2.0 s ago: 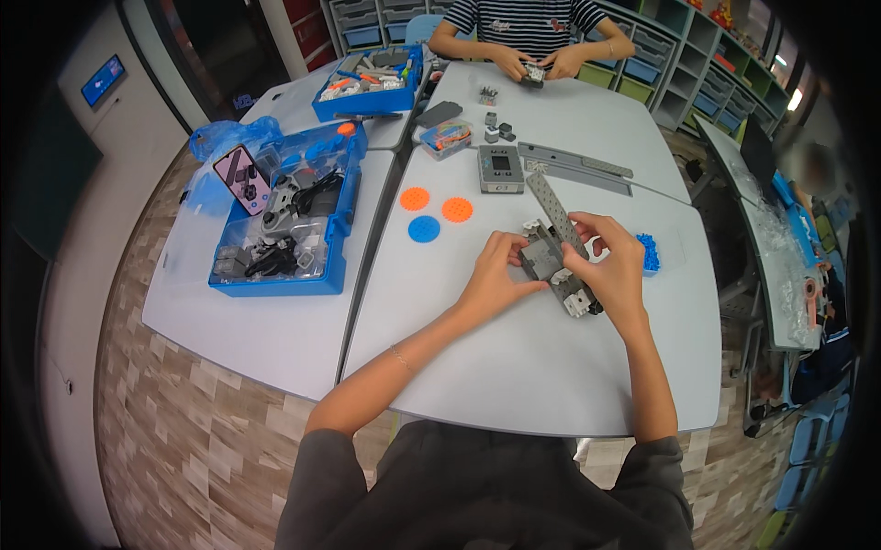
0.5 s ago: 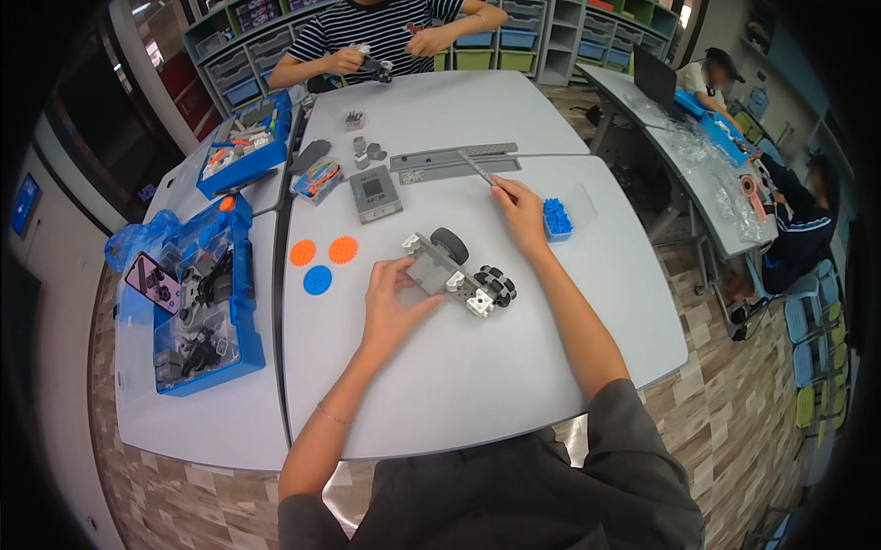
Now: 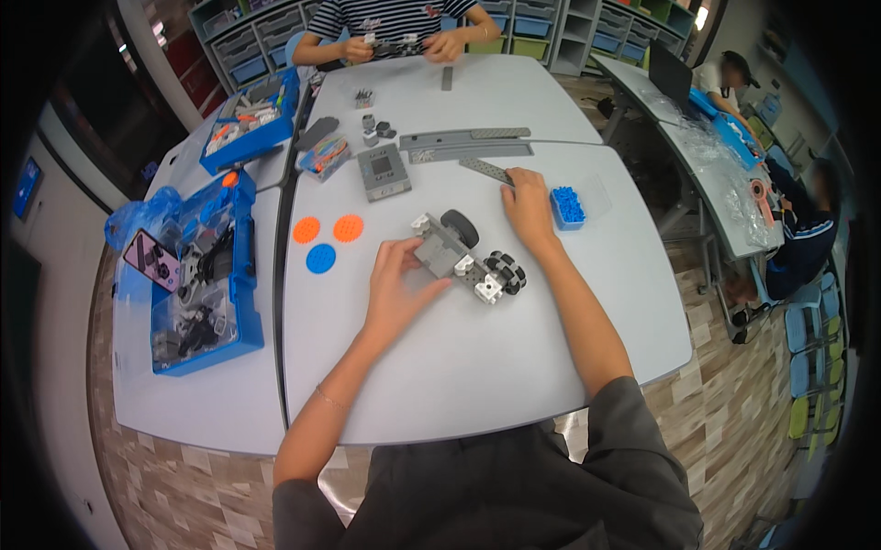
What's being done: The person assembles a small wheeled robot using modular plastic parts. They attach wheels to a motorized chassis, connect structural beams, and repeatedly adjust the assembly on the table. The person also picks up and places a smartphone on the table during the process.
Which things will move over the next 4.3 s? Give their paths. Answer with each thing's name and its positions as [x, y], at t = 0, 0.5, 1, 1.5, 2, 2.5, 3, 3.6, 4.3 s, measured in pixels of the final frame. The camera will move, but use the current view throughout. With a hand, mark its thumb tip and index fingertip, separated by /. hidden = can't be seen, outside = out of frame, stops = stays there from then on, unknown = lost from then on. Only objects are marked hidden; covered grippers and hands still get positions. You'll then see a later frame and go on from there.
gray perforated beam: [487, 170] [447, 217] [451, 246] [449, 243] [479, 177] [494, 159] stops
left hand: [445, 282]/[422, 242] [451, 284]/[415, 232] [452, 287]/[411, 217] [452, 284]/[417, 213] [452, 284]/[404, 214] [452, 286]/[409, 220] stops
right hand: [506, 190]/[507, 169] [473, 240]/[473, 219] [472, 272]/[471, 254] [474, 270]/[473, 251] [492, 208]/[496, 191] [508, 176]/[509, 162] [501, 214]/[481, 215] [486, 231]/[473, 233] [484, 235]/[472, 236]

